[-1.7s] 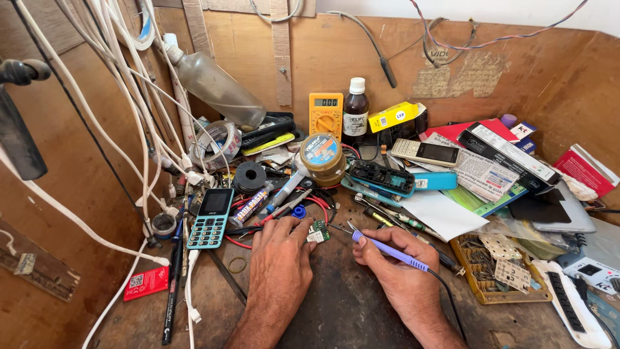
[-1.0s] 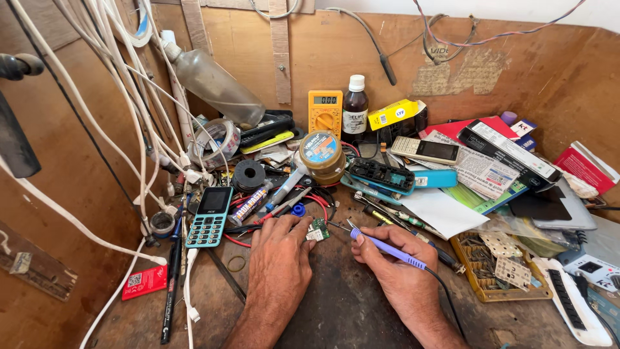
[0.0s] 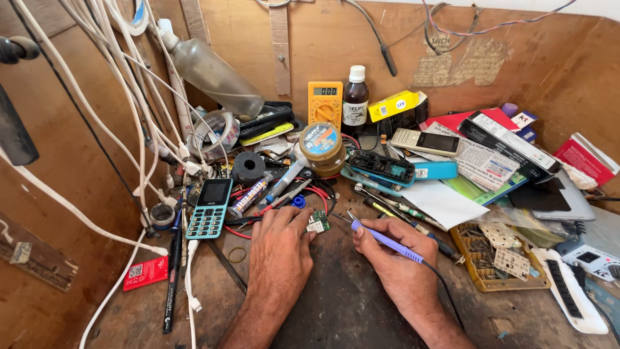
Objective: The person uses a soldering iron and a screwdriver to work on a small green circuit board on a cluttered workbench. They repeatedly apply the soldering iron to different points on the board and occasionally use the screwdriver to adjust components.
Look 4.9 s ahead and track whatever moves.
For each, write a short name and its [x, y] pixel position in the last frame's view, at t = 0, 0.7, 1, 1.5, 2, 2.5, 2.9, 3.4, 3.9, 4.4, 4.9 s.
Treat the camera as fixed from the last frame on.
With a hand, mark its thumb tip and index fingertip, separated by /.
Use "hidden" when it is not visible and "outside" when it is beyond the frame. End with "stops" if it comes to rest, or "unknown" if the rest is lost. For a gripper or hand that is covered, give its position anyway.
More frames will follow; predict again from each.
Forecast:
purple soldering iron: [382, 238] [388, 236] [384, 236] [379, 241] [388, 238] [515, 246] outside outside outside hidden hidden
small green circuit board: [316, 222] [318, 221] [317, 219] [317, 221] [319, 223] [339, 225] [366, 250] [366, 250] [366, 250] [366, 250] [336, 234]
left hand: [311, 235]/[309, 211] [310, 234]/[307, 207] [310, 233]/[307, 208] [311, 236]/[308, 207] [311, 236]/[309, 209] [328, 236]/[317, 211] [403, 232]/[382, 195] [511, 275]/[494, 213] [432, 269]/[425, 231] [353, 241]/[356, 208] [313, 240]/[316, 212]
right hand: [362, 233]/[359, 225] [370, 228]/[371, 216] [365, 232]/[361, 221] [357, 236]/[355, 229] [367, 230]/[368, 220] [488, 230]/[489, 222] outside outside outside [517, 240]/[502, 260] [413, 239]/[419, 235]

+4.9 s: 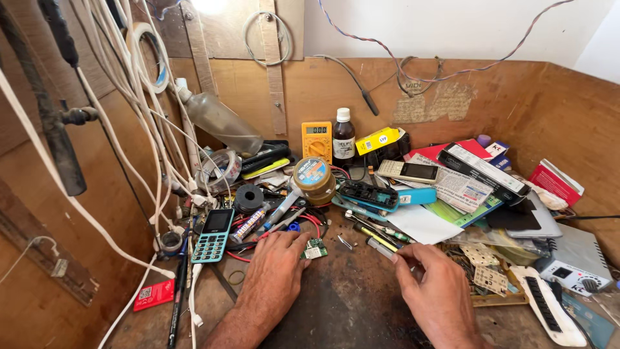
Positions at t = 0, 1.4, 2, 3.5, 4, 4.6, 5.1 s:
small green circuit board: [314, 249] [318, 263] [317, 269] [322, 270] stops
screwdriver with dark blue handle: [397, 249] [405, 271] [369, 281] [368, 278] [369, 281] [372, 280] [368, 284]
left hand: [305, 262]/[308, 236] [317, 274]/[322, 254] [318, 279]/[323, 259] stops
right hand: [397, 259]/[403, 256] [417, 284]/[415, 282] [373, 293]/[364, 265] [371, 291]/[363, 265] [372, 291]/[364, 266] [376, 291]/[364, 262] [371, 290]/[367, 271]

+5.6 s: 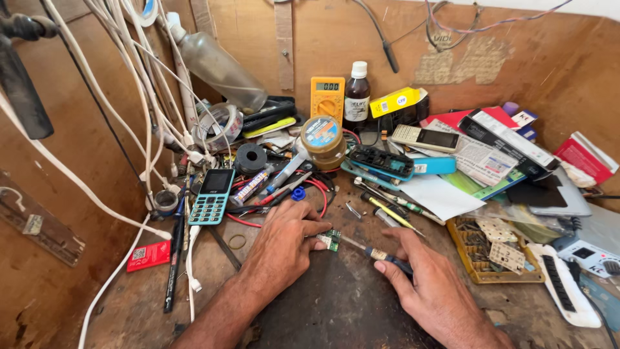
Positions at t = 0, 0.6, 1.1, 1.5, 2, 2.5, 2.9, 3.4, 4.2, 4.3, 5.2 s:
small green circuit board: [327, 239] [326, 241] [326, 238] [324, 240] [311, 230] [306, 228] stops
screwdriver with dark blue handle: [380, 255] [371, 255] [371, 249] [369, 251] [382, 233] [362, 184] [359, 187] [359, 184] [366, 173] [362, 184] [342, 199]
small white paste jar: [166, 199] [166, 199] [166, 199] [166, 199] [166, 199] hidden hidden hidden [295, 156] [300, 161] [294, 177]
left hand: [322, 247]/[329, 225] [322, 248]/[326, 227] [322, 245]/[328, 225] [316, 242]/[328, 222] [314, 235]/[318, 195] [206, 209]/[208, 165] [164, 206]/[166, 186] [180, 196]/[170, 169] [304, 161]/[285, 143] [306, 163]/[297, 155] [290, 156]/[307, 164]
right hand: [381, 263]/[384, 235] [373, 260]/[380, 254] [377, 259]/[379, 248] [377, 256]/[378, 244] [388, 237]/[390, 224] [360, 193]/[364, 176] [356, 195]/[361, 180] [361, 191]/[364, 178] [364, 188]/[370, 174] [361, 186]/[369, 171] [341, 207]/[343, 194]

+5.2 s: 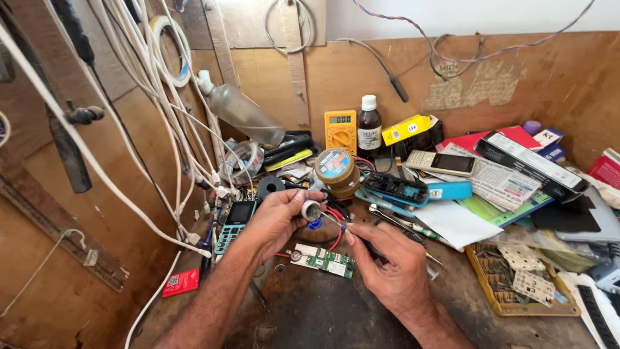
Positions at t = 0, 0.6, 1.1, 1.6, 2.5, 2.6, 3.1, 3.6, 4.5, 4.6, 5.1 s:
screwdriver with dark blue handle: [351, 232] [354, 245] [352, 244] [354, 237] [351, 240] [355, 240] [361, 231] [360, 230] [342, 248] [343, 248] [349, 246]
small white paste jar: [310, 209] [327, 225] [327, 226] [313, 221] [319, 224] [318, 222] [293, 213] [282, 217] [304, 229] stops
left hand: [304, 190]/[321, 196] [324, 204]/[337, 217] [326, 205]/[339, 220] [313, 201]/[324, 214] [321, 203]/[331, 216] [318, 201]/[329, 215] [287, 197]/[299, 202] [273, 206]/[286, 204] [305, 211]/[315, 219] [305, 213]/[315, 221] [301, 209]/[313, 215]
right hand: [351, 240]/[351, 227] [346, 244]/[347, 232] [347, 248]/[345, 235] [354, 241]/[351, 232] [347, 244]/[345, 236] [350, 240]/[348, 234] [369, 226]/[359, 228] [368, 224]/[360, 229] [340, 254]/[340, 241] [340, 255]/[339, 244] [354, 240]/[347, 241]

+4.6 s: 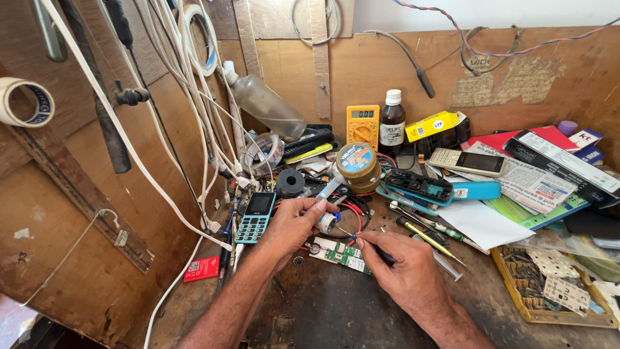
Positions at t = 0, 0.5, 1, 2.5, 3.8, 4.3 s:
screwdriver with dark blue handle: [364, 242] [370, 241] [370, 236] [379, 226] [368, 232] [386, 228]
small white paste jar: [325, 222] [322, 220] [330, 217] [316, 205] [330, 210] [309, 197]
left hand: [325, 205]/[335, 214] [322, 201]/[333, 208] [327, 202]/[337, 212] [309, 192]/[321, 193] [326, 193]/[338, 199] [295, 189]/[310, 185]
right hand: [360, 248]/[360, 238] [375, 235]/[367, 235] [368, 241]/[368, 231] [386, 227]/[378, 227] [374, 231]/[369, 233] [394, 220]/[387, 223]

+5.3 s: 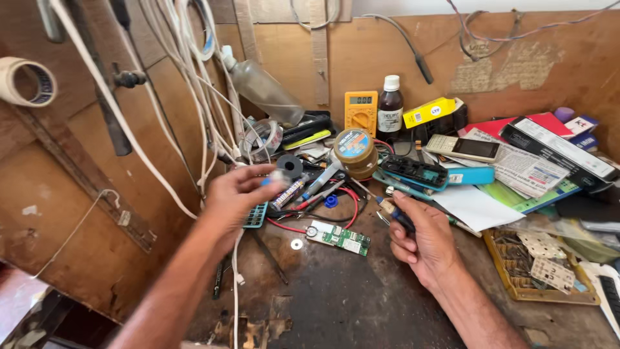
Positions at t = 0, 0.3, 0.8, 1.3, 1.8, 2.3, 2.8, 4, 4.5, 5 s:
screwdriver with dark blue handle: [387, 207] [386, 211] [388, 213] [385, 214] [384, 216] [392, 212] [389, 210] [456, 156] [420, 194] [402, 233]
small white paste jar: [277, 180] [242, 182] hidden hidden hidden hidden hidden hidden [219, 195] [219, 195]
left hand: [277, 191]/[273, 171] [248, 192]/[242, 172] [217, 204]/[215, 195] [220, 204]/[223, 204] [278, 208]/[272, 212] [300, 205]/[294, 196] [317, 217]/[320, 209] [430, 164]/[399, 128] [379, 212]/[373, 183] [352, 253]/[358, 213]
right hand: [403, 200]/[391, 210] [396, 201]/[391, 213] [398, 202]/[398, 218] [396, 203]/[394, 218] [395, 205]/[394, 220] [397, 209]/[391, 213] [397, 210]/[392, 214] [437, 166]/[412, 141] [403, 199]/[396, 187] [403, 236]/[404, 231]

